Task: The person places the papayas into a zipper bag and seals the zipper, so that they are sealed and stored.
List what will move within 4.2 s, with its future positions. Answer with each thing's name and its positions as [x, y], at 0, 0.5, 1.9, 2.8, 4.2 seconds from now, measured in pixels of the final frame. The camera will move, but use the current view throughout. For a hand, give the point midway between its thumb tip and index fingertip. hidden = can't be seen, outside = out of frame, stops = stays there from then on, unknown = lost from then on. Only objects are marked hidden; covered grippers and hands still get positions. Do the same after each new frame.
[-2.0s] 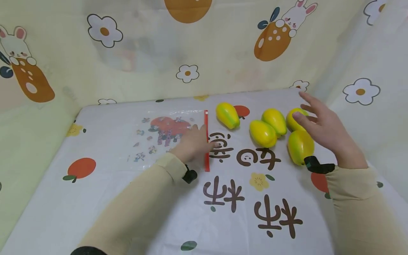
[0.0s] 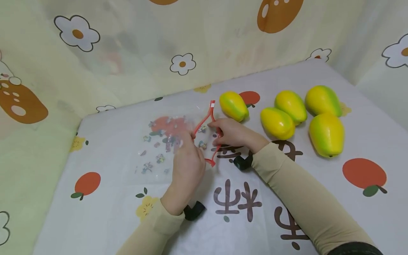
left hand: [203, 141] [209, 153] [214, 159] [216, 158] [218, 157]

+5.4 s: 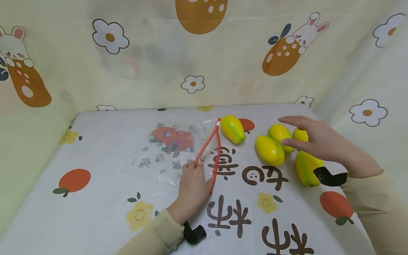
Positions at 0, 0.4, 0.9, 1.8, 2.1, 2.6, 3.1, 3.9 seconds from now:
yellow-green papaya: [301, 135] [301, 135] [309, 138] [320, 130] [323, 114] [268, 125] [231, 143] [215, 146]
right hand: [283, 132] [318, 121] [303, 127] [320, 120] [329, 103] [277, 118] [243, 137] [231, 145]

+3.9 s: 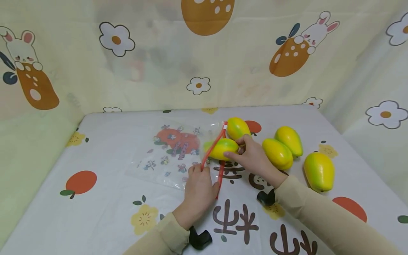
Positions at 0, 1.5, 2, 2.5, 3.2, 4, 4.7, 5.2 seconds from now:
yellow-green papaya: [221, 149] [204, 138] [198, 134] stops
yellow-green papaya: [319, 171] [319, 171] [319, 171] [319, 171] [319, 171] [324, 173] [335, 170] [314, 150]
right hand: [237, 148] [222, 144] [220, 144] [251, 142] [322, 143] [318, 157] [343, 156] [327, 144]

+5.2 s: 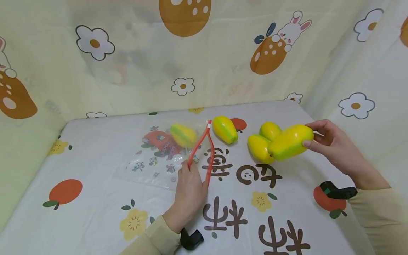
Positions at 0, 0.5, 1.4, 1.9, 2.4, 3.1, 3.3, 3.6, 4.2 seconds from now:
yellow-green papaya: [291, 142] [228, 152] [203, 151] [202, 150] [199, 146] [178, 147] [172, 147] stops
left hand: [208, 171] [208, 171] [207, 170] [207, 170] [208, 168] [206, 167] [205, 166] [203, 165] [201, 165]
right hand: [306, 136] [242, 146] [220, 146] [219, 146] [217, 144] [205, 149] [202, 152] [212, 155] [267, 133]

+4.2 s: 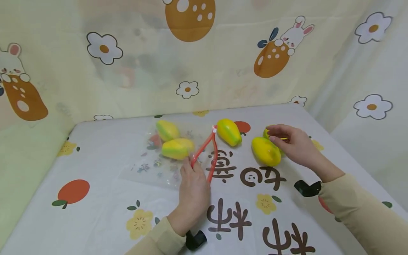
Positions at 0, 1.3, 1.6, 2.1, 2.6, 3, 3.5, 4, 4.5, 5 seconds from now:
yellow-green papaya: [266, 152] [262, 151] [260, 150] [234, 156] [218, 154] [214, 153] [205, 152] [193, 152] [184, 144] [183, 145]
right hand: [271, 135] [267, 153] [269, 151] [246, 154] [231, 153] [227, 152] [220, 151] [211, 151] [206, 150] [205, 150]

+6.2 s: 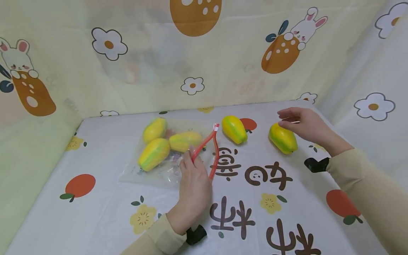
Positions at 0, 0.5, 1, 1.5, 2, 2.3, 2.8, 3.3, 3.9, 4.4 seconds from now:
yellow-green papaya: [283, 138] [283, 139] [288, 134] [258, 144] [218, 154] [210, 157] [208, 156] [205, 150] [198, 153] [195, 153]
right hand: [281, 120] [279, 126] [291, 121] [269, 136] [235, 151] [227, 157] [220, 157] [220, 153] [217, 157] [215, 156]

